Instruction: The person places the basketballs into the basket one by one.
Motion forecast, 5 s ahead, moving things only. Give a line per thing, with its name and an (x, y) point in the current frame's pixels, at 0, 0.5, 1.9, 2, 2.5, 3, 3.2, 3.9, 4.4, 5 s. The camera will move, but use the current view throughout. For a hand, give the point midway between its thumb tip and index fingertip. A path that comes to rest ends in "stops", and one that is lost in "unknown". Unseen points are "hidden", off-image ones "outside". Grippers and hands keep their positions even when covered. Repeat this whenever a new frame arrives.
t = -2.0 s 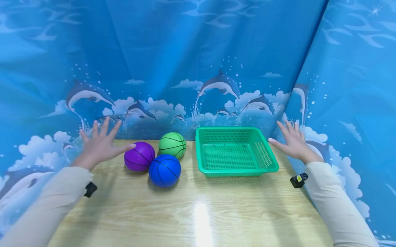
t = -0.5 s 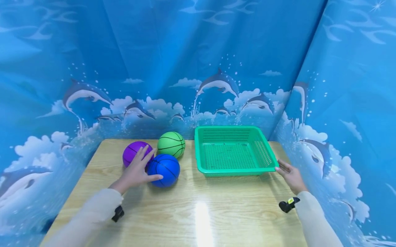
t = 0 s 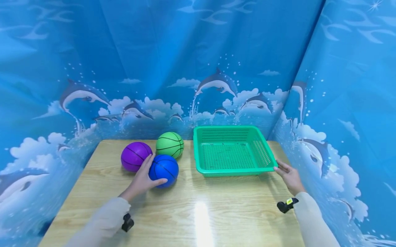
blue basketball: (163, 171) (163, 171) (186, 150) (192, 148) (214, 145) (219, 154) (219, 156) (220, 155) (214, 155) (214, 155)
left hand: (160, 166) (159, 167) (181, 147) (187, 145) (211, 141) (218, 150) (218, 152) (217, 149) (218, 149) (210, 144)

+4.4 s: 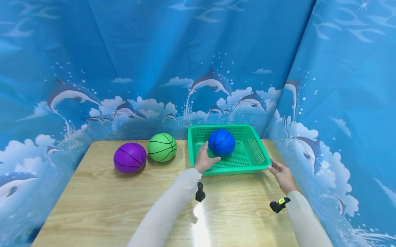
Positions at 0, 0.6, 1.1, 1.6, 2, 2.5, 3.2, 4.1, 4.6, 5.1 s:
purple basketball: (130, 158) (130, 158) (130, 158) (130, 158) (130, 158) (131, 158) (131, 158) (123, 153) (155, 125) (218, 129)
left hand: (213, 148) (204, 143) (178, 139) (148, 144) (129, 149) (125, 155) (125, 155) (116, 149) (147, 124) (211, 126)

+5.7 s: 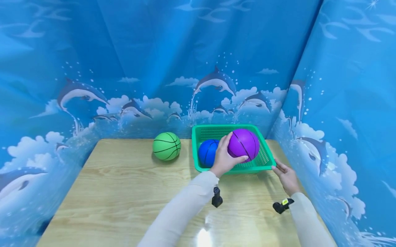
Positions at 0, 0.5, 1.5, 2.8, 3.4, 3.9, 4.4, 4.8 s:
purple basketball: (243, 145) (242, 151) (241, 152) stops
left hand: (239, 144) (239, 148) (238, 149) (231, 148) (202, 136) (176, 133) (162, 138) (160, 142)

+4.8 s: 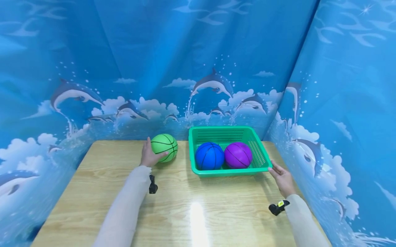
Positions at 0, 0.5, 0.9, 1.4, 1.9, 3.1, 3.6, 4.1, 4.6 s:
green basketball: (164, 148) (166, 148) (166, 148) (165, 149) (160, 147) (210, 123) (222, 131) (226, 135) (227, 134)
left hand: (157, 144) (161, 144) (161, 145) (159, 145) (154, 143) (204, 119) (218, 127) (223, 132) (222, 137)

